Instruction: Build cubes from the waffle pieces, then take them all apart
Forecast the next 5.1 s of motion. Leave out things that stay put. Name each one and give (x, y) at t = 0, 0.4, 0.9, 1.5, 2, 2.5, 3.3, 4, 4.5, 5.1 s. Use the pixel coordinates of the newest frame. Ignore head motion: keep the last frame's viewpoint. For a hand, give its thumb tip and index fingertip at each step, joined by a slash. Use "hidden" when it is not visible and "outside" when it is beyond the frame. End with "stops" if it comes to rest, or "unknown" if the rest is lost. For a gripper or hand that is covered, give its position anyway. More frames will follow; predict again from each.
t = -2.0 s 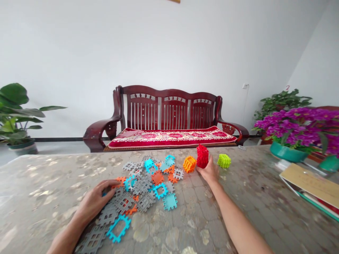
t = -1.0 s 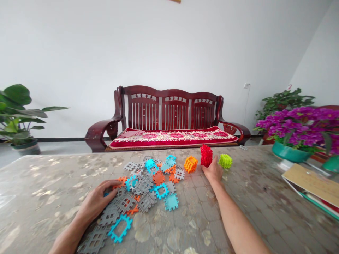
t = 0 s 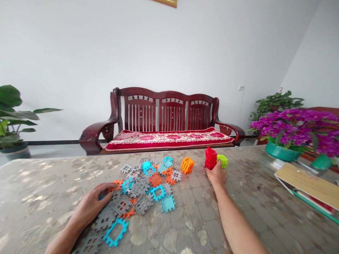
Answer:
orange waffle cube: (188, 166) (188, 166) (188, 166) (190, 163) (194, 161) stops
pile of loose waffle pieces: (139, 190) (139, 190) (139, 190) (139, 190) (139, 190) (139, 190) (139, 190) (139, 190) (143, 189) (151, 193)
left hand: (114, 192)/(117, 187) (115, 192)/(117, 187) (115, 191)/(117, 186) (114, 191)/(118, 187) (113, 191)/(117, 187) (113, 191)/(117, 187) (112, 191)/(118, 186) (119, 188)/(123, 179) (135, 167)/(135, 161) (154, 169)/(154, 162)
right hand: (207, 167)/(220, 160) (212, 172)/(223, 164) (186, 174)/(198, 160) (188, 169)/(200, 158) (191, 166)/(203, 158) (190, 175)/(196, 167) (178, 180)/(174, 175) (180, 178)/(175, 180) (164, 165)/(162, 160) (167, 170)/(165, 166)

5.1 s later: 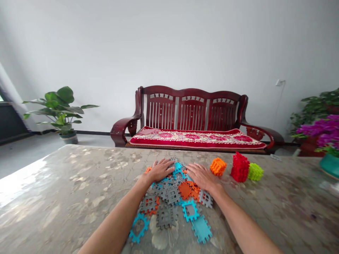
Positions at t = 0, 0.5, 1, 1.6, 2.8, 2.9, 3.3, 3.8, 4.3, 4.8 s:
blue waffle frame piece: (190, 210) (190, 216) (189, 199) (191, 198) stops
left hand: (174, 168)/(174, 161) (140, 221)/(144, 189) (149, 196)/(152, 178) (136, 180)/(136, 173) (127, 186)/(128, 179) (130, 187)/(130, 180) stops
right hand: (188, 172)/(185, 167) (184, 220)/(181, 190) (184, 204)/(182, 187) (204, 180)/(203, 172) (214, 186)/(203, 176) (213, 185)/(203, 177) (202, 186)/(201, 178) (201, 185)/(199, 180) (195, 197)/(192, 186) (184, 213)/(181, 190)

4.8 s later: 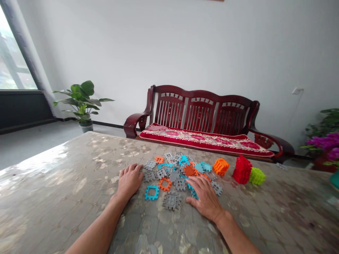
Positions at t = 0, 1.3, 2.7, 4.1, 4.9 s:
blue waffle frame piece: hidden hidden (199, 165) (204, 170) (221, 185)
right hand: (186, 201)/(185, 181) (191, 181)/(194, 171) (203, 166)/(200, 160) (206, 169)/(203, 171) (225, 188)/(221, 177)

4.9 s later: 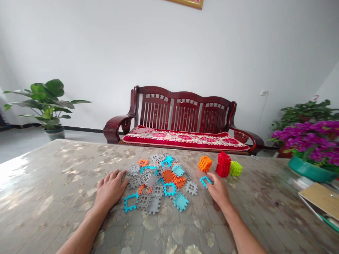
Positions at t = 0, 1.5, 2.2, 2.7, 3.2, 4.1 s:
orange waffle cube: (205, 164) (205, 164) (201, 157) stops
blue waffle frame piece: (206, 181) (205, 172) (202, 167) stops
right hand: (209, 183)/(206, 174) (203, 173)/(207, 167) (200, 168)/(204, 165) (201, 169)/(203, 167) (186, 166)/(184, 165) (180, 159)/(178, 158)

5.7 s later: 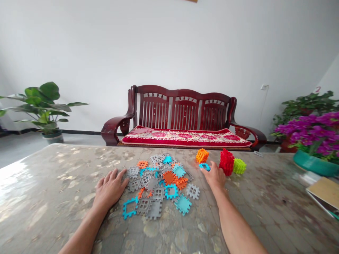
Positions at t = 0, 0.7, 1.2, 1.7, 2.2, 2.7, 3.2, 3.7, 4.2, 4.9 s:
solid blue waffle piece: (167, 159) (167, 159) (167, 159) (167, 159) (167, 159) (168, 159) (192, 164) (195, 173) (194, 174) (192, 176)
right hand: (203, 168)/(211, 162) (205, 169)/(211, 163) (205, 171)/(209, 165) (180, 163)/(179, 157) (169, 162)/(168, 155) (171, 160)/(170, 156) (194, 166)/(196, 163) (197, 177)/(196, 167) (197, 179)/(196, 167) (196, 180)/(195, 169)

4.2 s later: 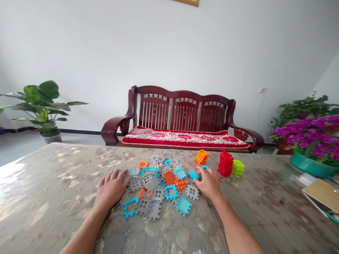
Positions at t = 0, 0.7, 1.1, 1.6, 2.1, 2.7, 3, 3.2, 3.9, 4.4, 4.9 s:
solid blue waffle piece: (194, 175) (192, 176) (205, 168) stops
blue waffle frame piece: (171, 192) (171, 192) (171, 192) (171, 192) (171, 192) (171, 192) (171, 192) (171, 192) (170, 192) (186, 171) (192, 171)
right hand: (197, 179)/(196, 168) (196, 181)/(195, 169) (207, 173)/(211, 162) (206, 172)/(212, 162) (205, 172)/(212, 163) (193, 172)/(193, 166) (183, 176)/(184, 165) (184, 175)/(185, 164) (171, 201)/(167, 184) (188, 176)/(189, 164) (194, 175)/(191, 166)

